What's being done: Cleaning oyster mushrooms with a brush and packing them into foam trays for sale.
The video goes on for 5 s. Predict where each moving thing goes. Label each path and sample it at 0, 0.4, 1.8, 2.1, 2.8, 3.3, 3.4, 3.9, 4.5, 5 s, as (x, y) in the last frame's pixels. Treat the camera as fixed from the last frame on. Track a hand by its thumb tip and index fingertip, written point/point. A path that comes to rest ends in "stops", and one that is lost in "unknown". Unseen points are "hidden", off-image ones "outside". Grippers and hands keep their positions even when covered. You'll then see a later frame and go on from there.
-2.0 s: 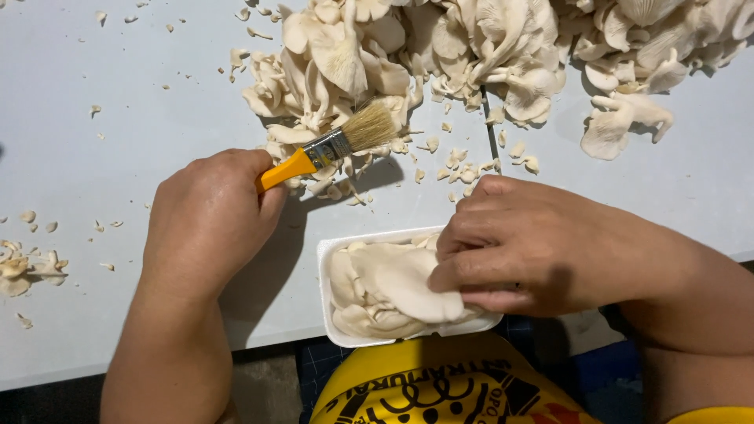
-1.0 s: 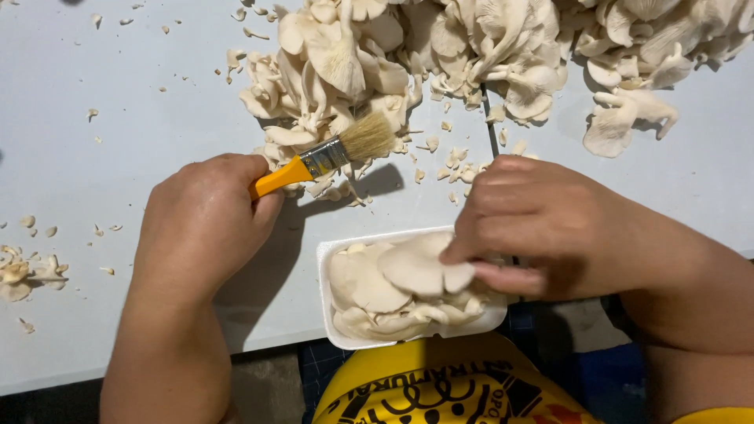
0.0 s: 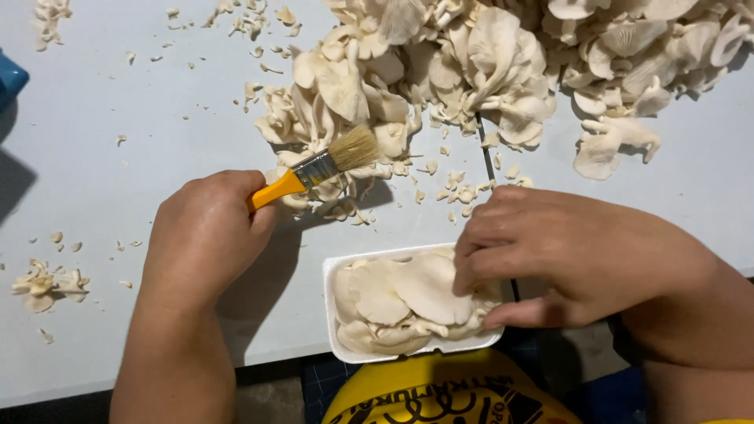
yellow-handled brush: (315, 170) (308, 167) (325, 187) (311, 163) (309, 164) (290, 128) (291, 130) (300, 153) (278, 139) (334, 164)
round oyster mushroom cap: hidden hidden hidden hidden hidden (565, 24) (567, 28) (600, 140) (600, 140) (651, 91)
left hand: (256, 210)/(246, 227) (252, 207)/(243, 223) (268, 214)/(259, 224) (259, 199)/(250, 208) (264, 201)/(257, 208) (241, 178)/(234, 193) (245, 178)/(240, 193) (259, 188)/(245, 204) (235, 189)/(218, 204) (288, 201)/(279, 209)
right hand: (487, 332)/(463, 299) (575, 133)/(567, 115) (644, 89)/(645, 76) outside (565, 49)/outside (572, 25)/(590, 13) (569, 29)/(586, 14) (526, 91)/(548, 55) (616, 157)/(611, 111) (632, 63)/(633, 59)

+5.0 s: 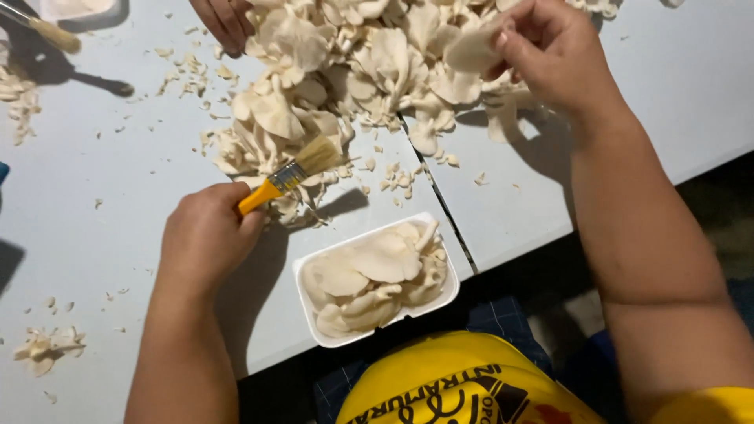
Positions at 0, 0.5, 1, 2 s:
yellow-handled brush: (286, 177) (310, 163) (298, 179) (253, 163)
round oyster mushroom cap: (474, 49) (341, 140) (354, 168) (450, 229)
left hand: (252, 216)/(246, 225) (278, 211)/(279, 215) (265, 222)/(274, 212) (215, 216)/(211, 231)
right hand: (490, 41)/(491, 38) (375, 124)/(357, 120) (360, 153)/(353, 152) (478, 205)/(473, 203)

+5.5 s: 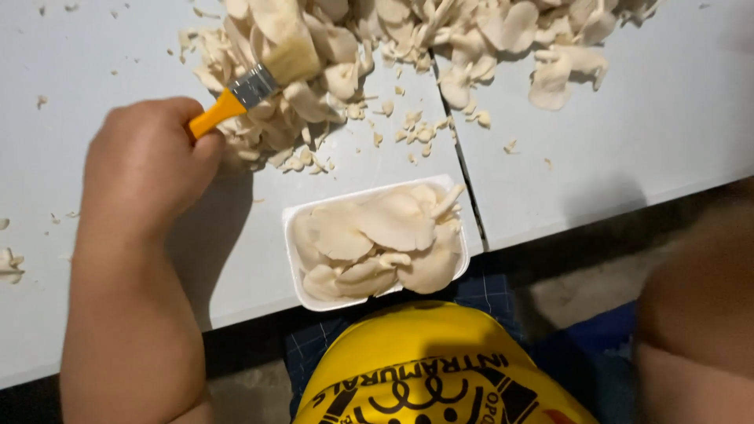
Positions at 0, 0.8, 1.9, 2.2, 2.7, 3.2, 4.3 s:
yellow-handled brush: (252, 87) (278, 109) (236, 59) (204, 89) (205, 81) (209, 66) (168, 301)
white foam tray of mushrooms: (376, 243) (376, 243) (376, 243) (376, 243) (376, 243) (376, 243) (371, 224)
round oyster mushroom cap: (430, 266) (430, 266) hidden hidden hidden hidden (427, 235)
small oyster mushroom cap: hidden (500, 7) (327, 278) (315, 287) (319, 280) (322, 264) (325, 252)
left hand: (201, 142)/(204, 152) (236, 155)/(223, 166) (187, 114)/(190, 115) (197, 105)/(173, 99) (180, 113)/(164, 98) (167, 122)/(162, 139) (262, 297)/(253, 334)
right hand: (633, 47)/(625, 29) (501, 4)/(514, 12) (322, 286)/(314, 277) (306, 291)/(292, 275) (320, 276)/(281, 240) (355, 333)/(315, 300) (458, 226)/(446, 190)

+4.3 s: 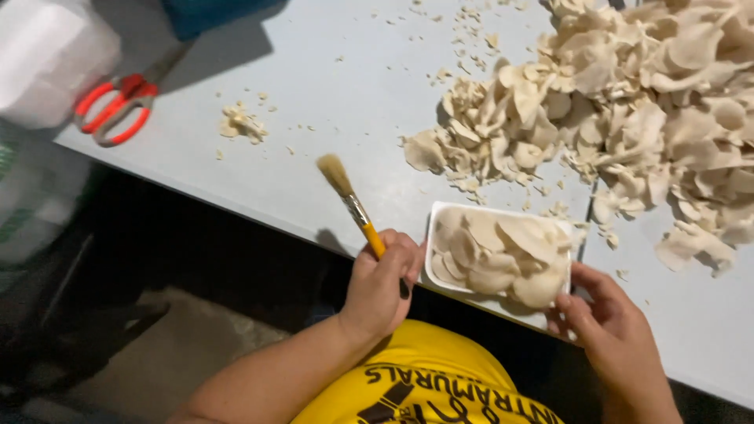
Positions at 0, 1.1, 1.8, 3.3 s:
yellow-handled brush: (357, 212) outside outside (48, 29)
white foam tray of mushrooms: (498, 254) (519, 233) (586, 208) outside
round oyster mushroom cap: (538, 286) (568, 263) (658, 237) outside
small oyster mushroom cap: (464, 250) (486, 229) (555, 212) hidden
blue dial weighing scale: (212, 12) outside outside outside
left hand: (408, 250)/(392, 268) outside outside/(153, 1) (100, 1)/(101, 5)
right hand: (562, 296)/(562, 268) (588, 266)/(592, 238) (667, 249)/(641, 207) outside

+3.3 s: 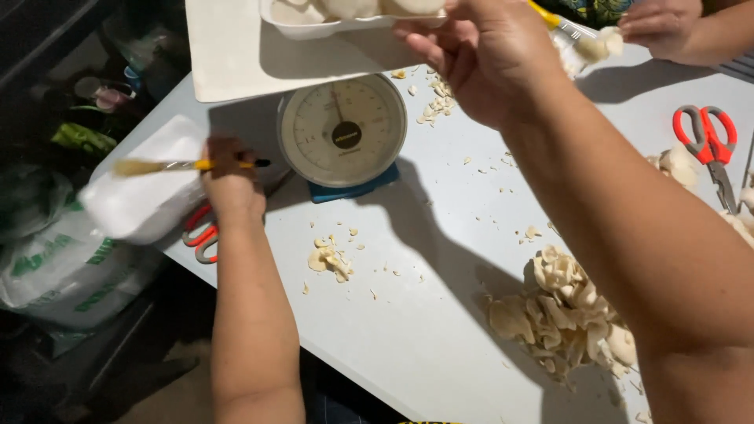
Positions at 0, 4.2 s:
yellow-handled brush: (180, 166) (274, 380)
left hand: (227, 141)/(227, 145) (287, 380)/(282, 397)
right hand: (441, 7)/(423, 10) outside

